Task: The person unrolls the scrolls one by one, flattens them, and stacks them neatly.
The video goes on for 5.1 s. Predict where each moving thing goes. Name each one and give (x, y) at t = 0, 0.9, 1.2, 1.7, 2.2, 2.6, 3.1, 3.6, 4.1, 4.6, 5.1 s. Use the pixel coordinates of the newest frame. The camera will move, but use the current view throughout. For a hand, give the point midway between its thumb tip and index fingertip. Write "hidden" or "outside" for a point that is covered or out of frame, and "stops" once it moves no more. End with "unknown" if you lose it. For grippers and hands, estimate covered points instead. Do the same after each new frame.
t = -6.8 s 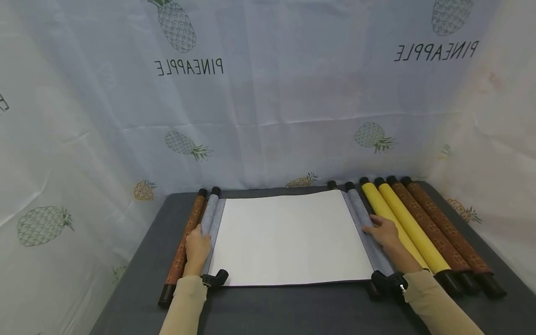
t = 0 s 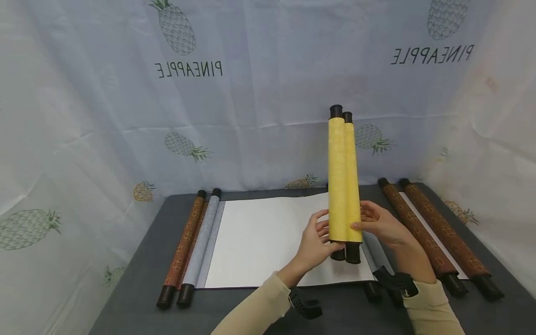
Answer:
yellow scroll with white paper: (344, 181) (305, 170) (301, 170) (298, 171) (294, 172) (304, 170) (304, 169) (300, 169) (297, 172) (298, 173) (299, 176)
left hand: (340, 227) (302, 217) (298, 217) (302, 216) (297, 214) (296, 212) (292, 211) (284, 208) (278, 209) (287, 213) (285, 212)
right hand: (353, 215) (317, 201) (312, 201) (308, 203) (309, 205) (310, 202) (314, 205) (313, 202) (313, 204) (313, 207) (318, 206)

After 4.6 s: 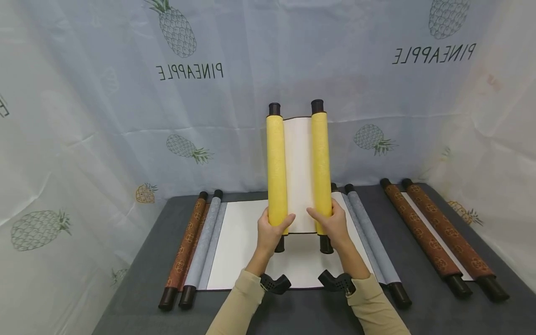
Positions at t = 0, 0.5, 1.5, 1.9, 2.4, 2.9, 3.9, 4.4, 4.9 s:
left hand: (288, 214) (286, 213) (277, 209) (271, 208) (272, 209) (277, 211) (268, 209) (263, 208) (261, 208)
right hand: (314, 208) (320, 207) (329, 204) (329, 202) (327, 205) (326, 206) (337, 204) (342, 203) (342, 206)

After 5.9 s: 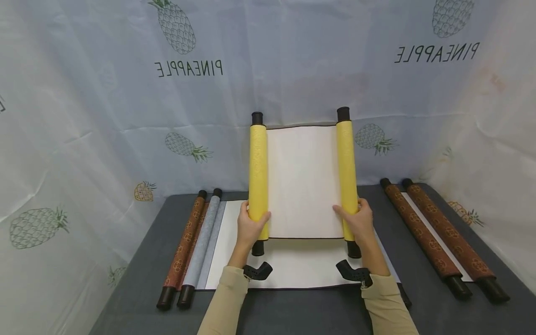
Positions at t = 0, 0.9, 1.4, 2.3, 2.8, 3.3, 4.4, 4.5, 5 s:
left hand: (262, 207) (254, 207) (249, 206) (255, 207) (252, 209) (250, 209) (242, 208) (243, 208) (247, 210)
right hand: (346, 204) (348, 205) (350, 204) (348, 206) (352, 206) (355, 205) (360, 204) (359, 203) (354, 205)

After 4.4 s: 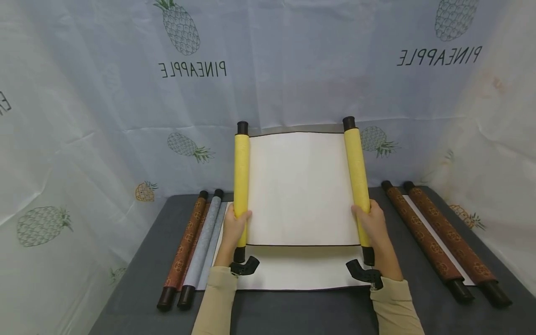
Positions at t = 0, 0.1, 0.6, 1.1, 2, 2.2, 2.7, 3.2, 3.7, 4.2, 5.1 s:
left hand: (244, 209) (244, 209) (249, 211) (243, 209) (236, 208) (235, 206) (232, 207) (233, 207) (236, 212) (231, 210) (226, 209)
right hand: (362, 206) (361, 205) (356, 207) (361, 207) (368, 206) (370, 206) (371, 206) (365, 206) (369, 209) (373, 208) (381, 207)

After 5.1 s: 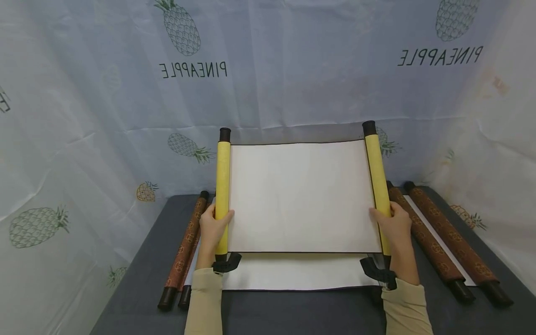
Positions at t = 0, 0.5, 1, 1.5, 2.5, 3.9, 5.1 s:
left hand: (226, 210) (224, 207) (226, 209) (229, 211) (222, 209) (221, 209) (212, 205)
right hand: (383, 208) (386, 208) (382, 209) (383, 210) (392, 209) (401, 211) (409, 209)

